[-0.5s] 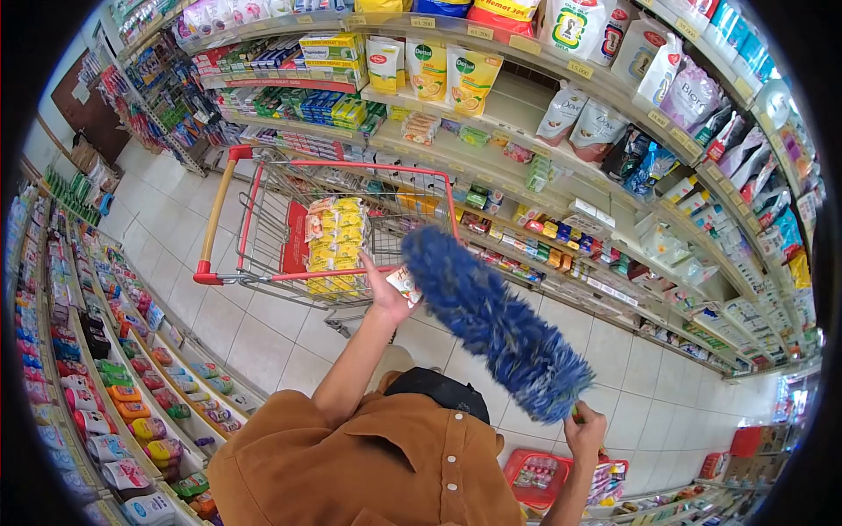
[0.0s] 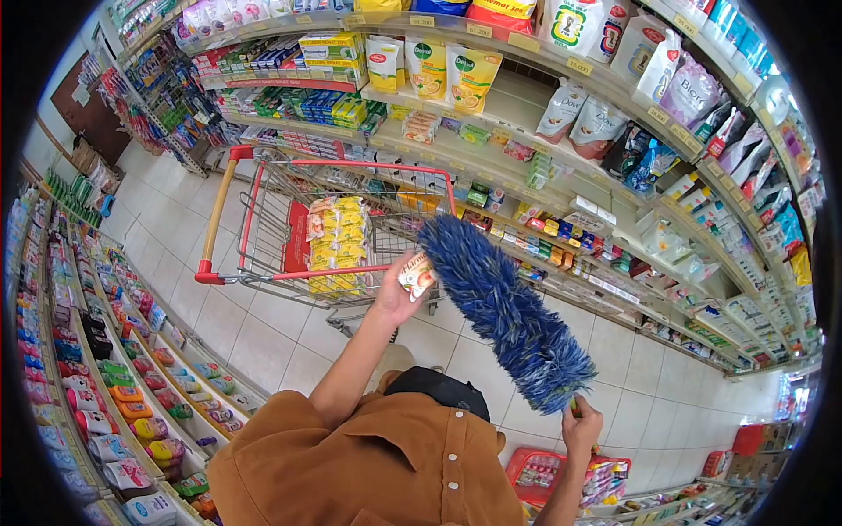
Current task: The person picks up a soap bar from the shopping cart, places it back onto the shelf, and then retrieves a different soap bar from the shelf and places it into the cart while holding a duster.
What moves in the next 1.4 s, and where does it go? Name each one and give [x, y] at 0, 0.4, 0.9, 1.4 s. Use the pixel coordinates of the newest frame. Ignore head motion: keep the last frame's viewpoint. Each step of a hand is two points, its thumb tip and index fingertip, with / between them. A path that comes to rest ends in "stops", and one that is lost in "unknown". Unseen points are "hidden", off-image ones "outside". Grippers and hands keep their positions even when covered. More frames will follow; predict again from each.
blue fluffy duster: [507, 317] [515, 314] [486, 330] [475, 330]
white and orange wrapped soap bar: [417, 275] [435, 270] [398, 280] hidden
left hand: [397, 248]/[427, 252] [422, 251]/[432, 254] [381, 252]/[432, 245] [395, 253]/[426, 244]

